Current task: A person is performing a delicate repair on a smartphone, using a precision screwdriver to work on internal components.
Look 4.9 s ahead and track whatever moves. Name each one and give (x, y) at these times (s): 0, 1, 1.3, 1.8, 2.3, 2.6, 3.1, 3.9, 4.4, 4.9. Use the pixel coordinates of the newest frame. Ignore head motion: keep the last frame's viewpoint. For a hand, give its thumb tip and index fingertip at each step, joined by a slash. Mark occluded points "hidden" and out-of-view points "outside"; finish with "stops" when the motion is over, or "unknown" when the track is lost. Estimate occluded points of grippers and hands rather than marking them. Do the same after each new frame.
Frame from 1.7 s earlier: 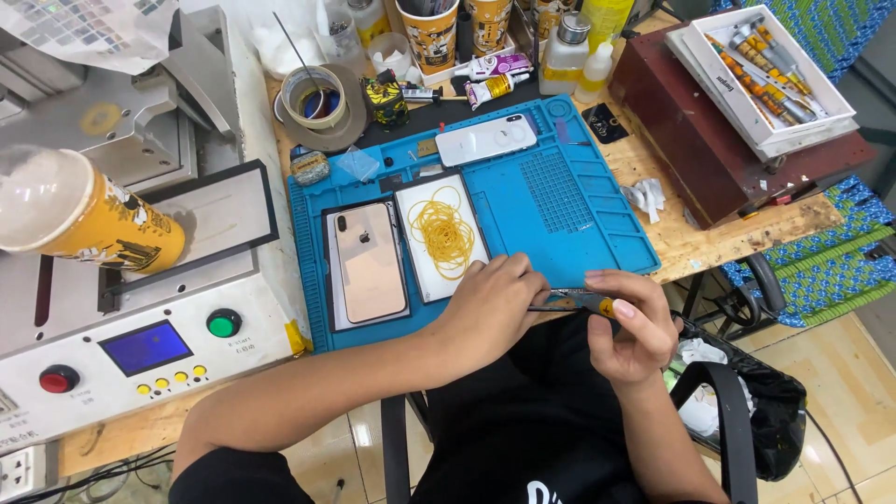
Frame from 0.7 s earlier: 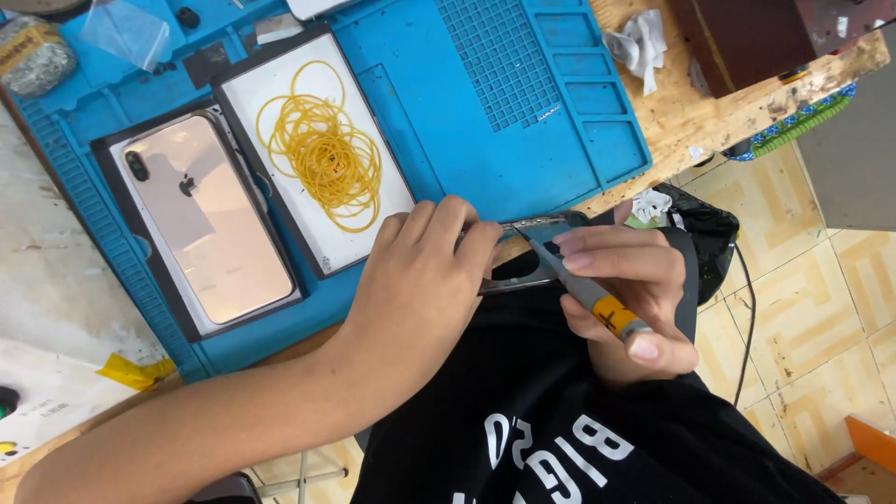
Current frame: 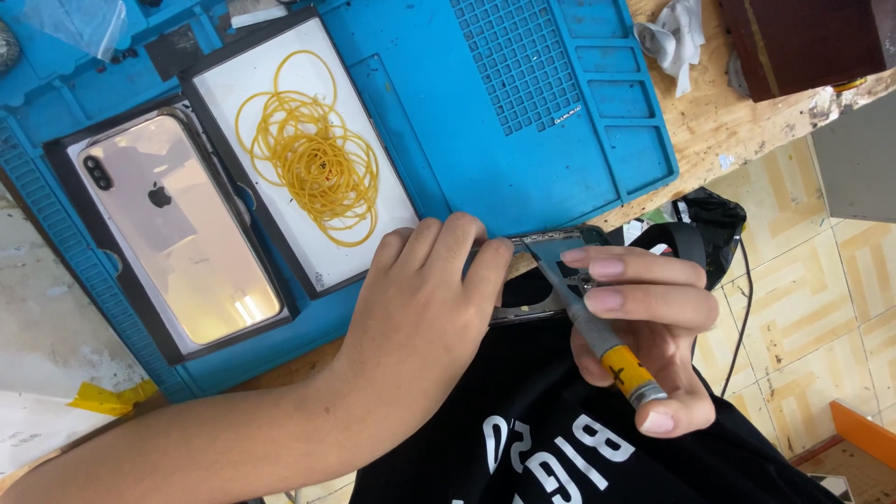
gray precision screwdriver with yellow band: (589, 323) (589, 327) (594, 328) (594, 346) (598, 375) (588, 412) (619, 434) (605, 431) (594, 410) (611, 428)
open smartphone chassis: (521, 277) (518, 281) (519, 283) (514, 303) (516, 338) (510, 351) (527, 357) (521, 364) (516, 354) (522, 361)
left hand: (488, 267)/(499, 255) (484, 262)/(513, 204) (497, 257)/(521, 195) (472, 261)/(524, 200) (460, 291)/(513, 225) (473, 300)/(510, 251) (474, 320)/(500, 283) (472, 326)/(488, 298) (473, 315)/(490, 295) (475, 317)/(493, 295)
right hand: (600, 354)/(654, 411) (587, 365)/(646, 409) (576, 352)/(651, 408) (578, 351)/(651, 416) (547, 354)/(653, 427) (560, 388)/(633, 461) (578, 395)/(671, 481) (584, 395)/(658, 472) (580, 380)/(652, 459) (575, 408)/(657, 470)

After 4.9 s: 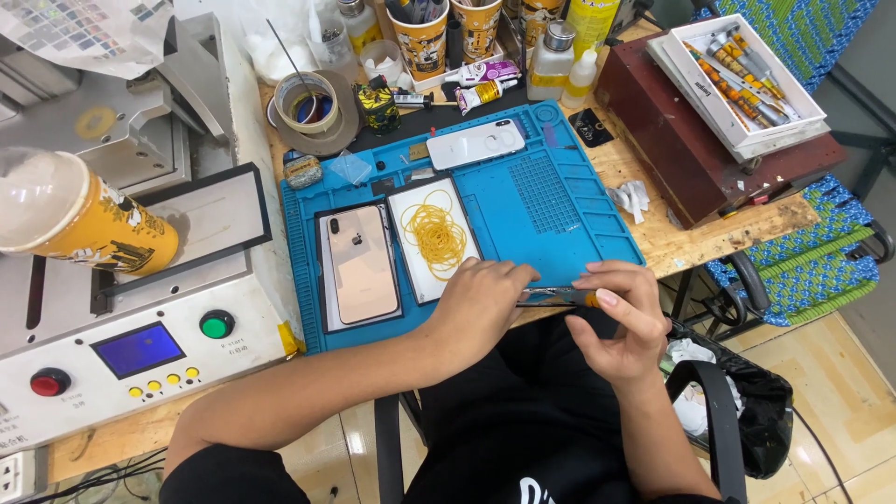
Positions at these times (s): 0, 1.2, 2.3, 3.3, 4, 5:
gray precision screwdriver with yellow band: (578, 295) (574, 297) (675, 233) (655, 226) (656, 250) (651, 253)
open smartphone chassis: (540, 297) (538, 297) (565, 285) (566, 277) stops
left hand: (517, 298)/(528, 282) (516, 299)/(529, 280) (541, 271)/(547, 240) (546, 271)/(555, 243) (555, 276)/(558, 259) (557, 275)/(553, 266)
right hand: (565, 303)/(595, 298) (565, 301)/(592, 294) (633, 241)/(721, 213) (620, 230)/(700, 205) (626, 248)/(727, 222) (618, 252)/(719, 229)

